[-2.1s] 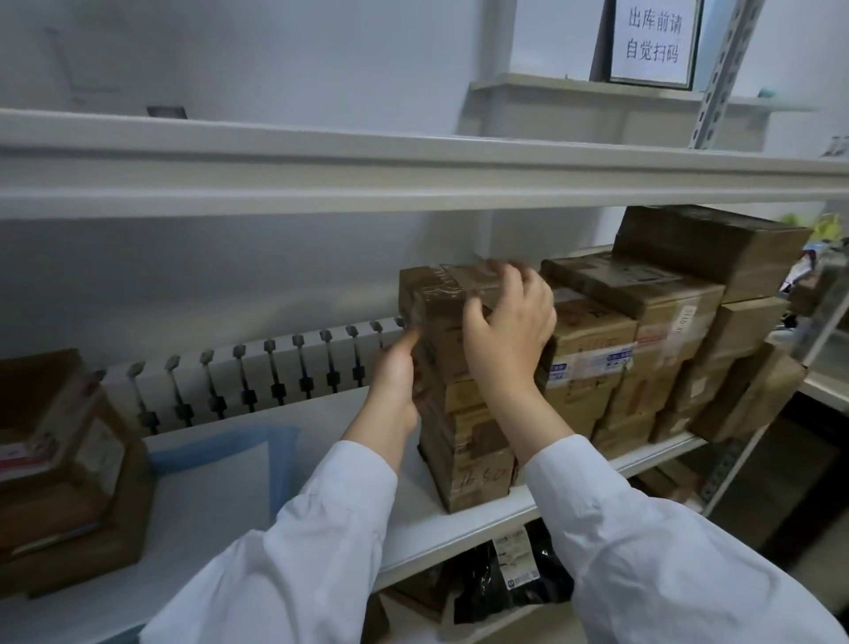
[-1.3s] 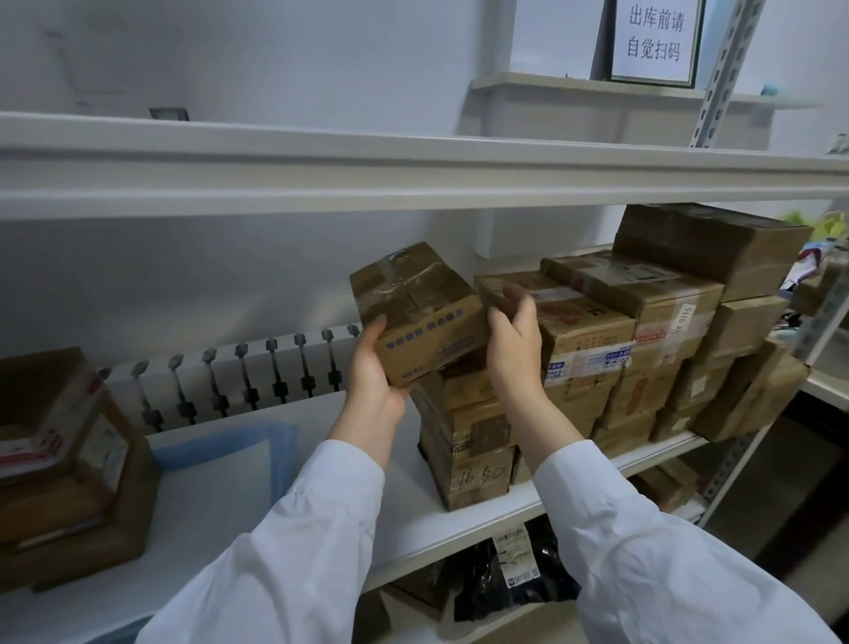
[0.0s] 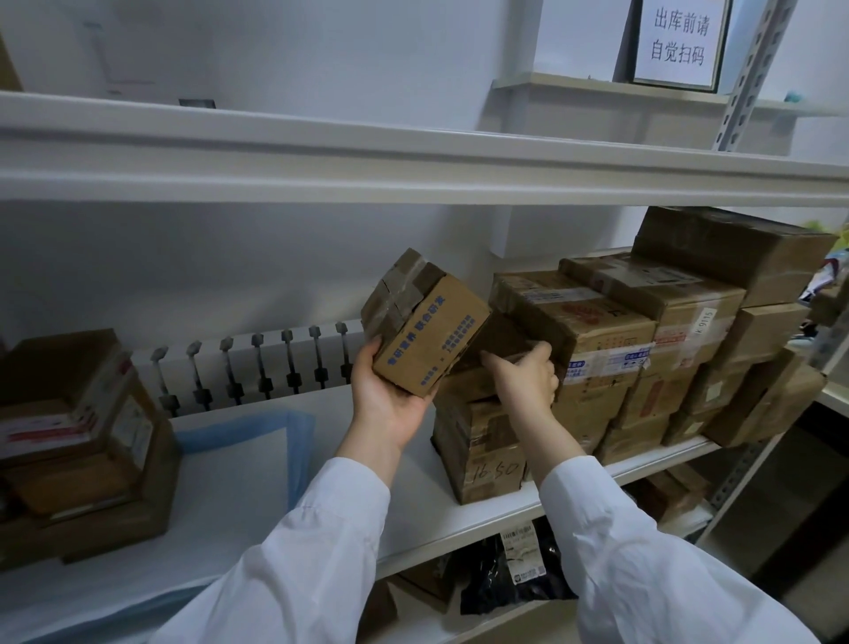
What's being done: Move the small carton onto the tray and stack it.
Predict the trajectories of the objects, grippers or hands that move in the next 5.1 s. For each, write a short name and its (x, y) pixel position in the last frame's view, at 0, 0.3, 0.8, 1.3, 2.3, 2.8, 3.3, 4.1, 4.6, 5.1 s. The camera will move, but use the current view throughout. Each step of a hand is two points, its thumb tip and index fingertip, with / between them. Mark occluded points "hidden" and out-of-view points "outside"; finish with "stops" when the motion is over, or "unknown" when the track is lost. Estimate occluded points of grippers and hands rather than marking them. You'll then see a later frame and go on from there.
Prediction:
small carton with blue print: (424, 323) (406, 317) (281, 353) (210, 410) (212, 523) (212, 534) stops
flat dark brown carton: (486, 353) (469, 328) (383, 332) (345, 343) (214, 430) (191, 443) (199, 451) (208, 447) (204, 447) (204, 463)
left hand: (381, 339)/(410, 329) (360, 343)/(388, 332) (246, 379)/(265, 371) (183, 429)/(196, 423) (177, 495)/(171, 485) (117, 526)/(131, 520) (138, 478)/(146, 469) (152, 470)/(167, 480) (162, 468)/(125, 474) (364, 380)/(348, 363)
right hand: (484, 349)/(529, 344) (478, 326)/(507, 317) (413, 333)/(454, 338) (368, 348)/(402, 356) (237, 436)/(266, 433) (212, 457)/(241, 453) (245, 455)/(255, 468) (258, 446)/(267, 451) (257, 439)/(263, 442) (426, 357)/(427, 341)

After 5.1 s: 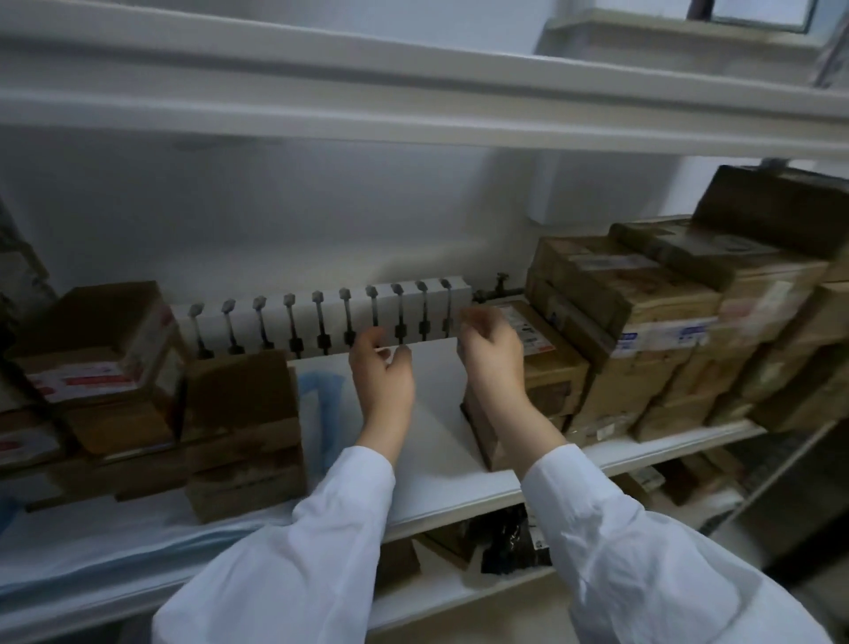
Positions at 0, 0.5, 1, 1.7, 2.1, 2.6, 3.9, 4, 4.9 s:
small carton with white shipping label: (541, 356) (501, 347) (479, 355) (414, 349) (386, 345) (325, 305) (235, 393) (228, 398) (209, 403)
small carton marked 16-50: (491, 436) (491, 436) (491, 436) (506, 411) (487, 385) (422, 294) (178, 269) (170, 267) (184, 292)
left hand: (399, 343)/(383, 325) (512, 347)/(490, 379) (479, 349)/(480, 359) (395, 359)/(395, 369) (358, 358)/(361, 364) (276, 328)/(280, 328) (114, 349)/(154, 364) (103, 347)/(140, 350) (104, 320)/(111, 298)
right hand: (465, 322)/(466, 305) (535, 344)/(559, 323) (542, 338)/(548, 316) (468, 405)/(527, 368) (458, 390)/(519, 345) (378, 332)/(437, 275) (170, 217)/(226, 206) (164, 205)/(222, 211) (247, 238)/(223, 272)

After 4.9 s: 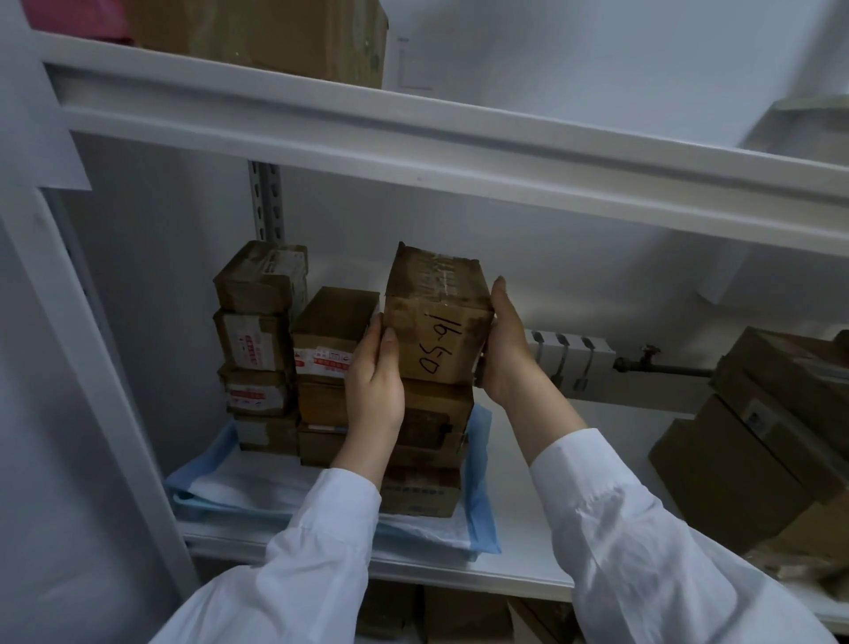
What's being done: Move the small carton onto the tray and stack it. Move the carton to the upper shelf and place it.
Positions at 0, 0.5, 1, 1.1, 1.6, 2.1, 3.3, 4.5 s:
left hand: (386, 326)/(382, 307) (380, 342)/(379, 326) (396, 359)/(379, 351) (398, 357)/(381, 354) (389, 360)/(381, 358) (396, 361)/(381, 360) (394, 368)/(369, 347) (744, 373)/(762, 377)
right hand: (493, 280)/(452, 302) (507, 300)/(483, 327) (498, 347)/(482, 385) (497, 348)/(476, 387) (485, 347)/(467, 396) (478, 345)/(468, 387) (490, 334)/(476, 373) (787, 366)/(779, 354)

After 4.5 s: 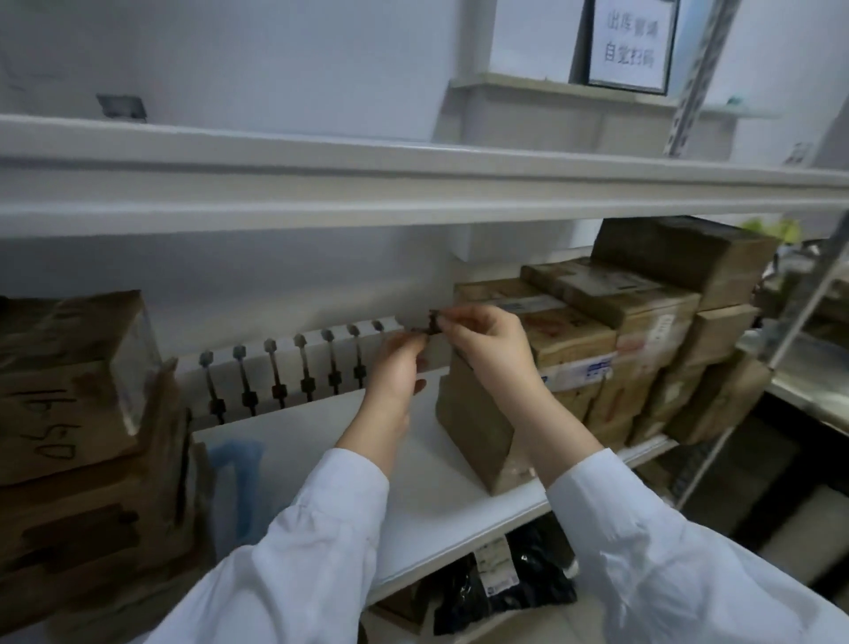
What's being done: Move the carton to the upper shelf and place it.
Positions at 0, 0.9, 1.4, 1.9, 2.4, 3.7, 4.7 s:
carton with blue-and-white tape: (550, 339) (566, 339) (570, 339) (547, 327) (567, 367) outside (428, 31)
left hand: (423, 337)/(431, 337) (552, 309)/(516, 352) (510, 332)/(529, 350) (482, 339)/(493, 348) (483, 284)/(471, 347) unknown
right hand: (443, 322)/(439, 311) (581, 312)/(575, 301) (597, 313)/(580, 302) (577, 292)/(534, 324) (629, 268)/(586, 292) outside (487, 62)/(475, 22)

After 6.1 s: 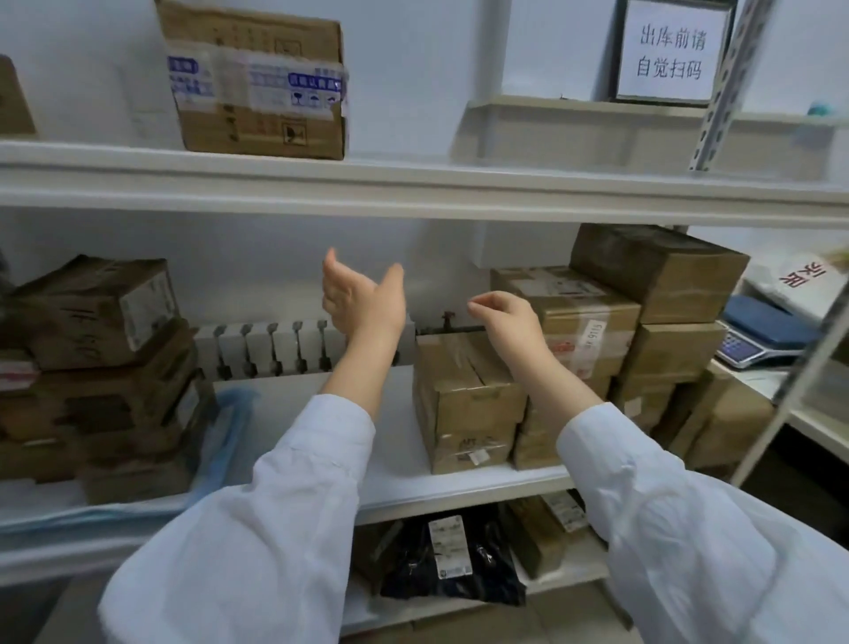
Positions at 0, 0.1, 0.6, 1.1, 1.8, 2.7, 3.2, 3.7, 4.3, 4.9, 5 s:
plain carton with clear tape: (467, 381) (467, 381) (475, 376) (478, 373) (441, 364) (432, 372) (398, 370) (323, 359) (292, 352) (273, 309) (262, 296)
carton with large black characters: (470, 447) (470, 447) (470, 447) (470, 447) (470, 433) (454, 441) (436, 447) (392, 442) (428, 372) (481, 337) (489, 323)
left hand: (390, 264)/(328, 248) (407, 289)/(355, 282) (444, 367)/(418, 389) (454, 378)/(464, 393) (404, 375)/(414, 380) (390, 376)/(405, 396) (346, 365)/(364, 391) (252, 342)/(288, 355) (202, 389)/(261, 377) (181, 383)/(253, 350) (176, 373)/(249, 341)
right hand: (469, 301)/(465, 300) (478, 324)/(481, 321) (477, 377)/(516, 376) (480, 391)/(518, 377) (491, 413)/(507, 410) (479, 400)/(510, 425) (458, 392)/(446, 423) (417, 375)/(413, 393) (419, 328)/(443, 292) (476, 225)/(491, 190) (494, 188)/(507, 145)

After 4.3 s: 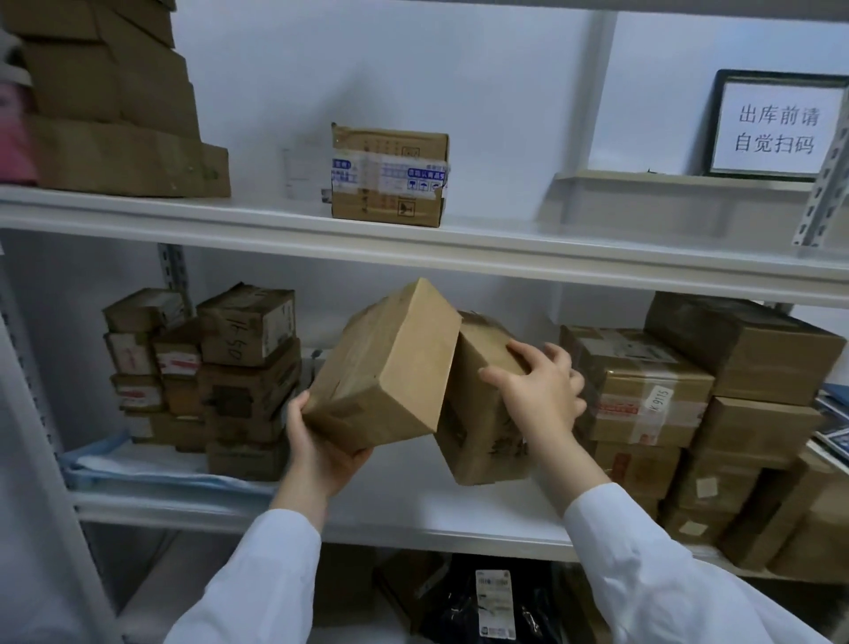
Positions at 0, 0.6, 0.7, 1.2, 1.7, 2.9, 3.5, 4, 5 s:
plain carton with clear tape: (383, 368) (371, 332) (366, 322) (358, 282) (382, 191) (399, 34) (410, 55) (398, 72) (391, 71)
carton with large black characters: (487, 402) (534, 373) (541, 361) (593, 270) (608, 187) (680, 66) outside outside outside
left hand: (314, 389)/(354, 388) (305, 379)/(353, 365) (305, 371)/(352, 357) (297, 344)/(358, 328) (299, 265)/(377, 271) (296, 20)/(339, 64) outside/(340, 51) (397, 70)/(331, 15) outside
right hand: (483, 365)/(508, 338) (533, 286)/(549, 261) (547, 261)/(562, 230) (660, 178)/(653, 175) (684, 112)/(683, 126) outside (706, 4)/(679, 27) outside/(632, 5) outside

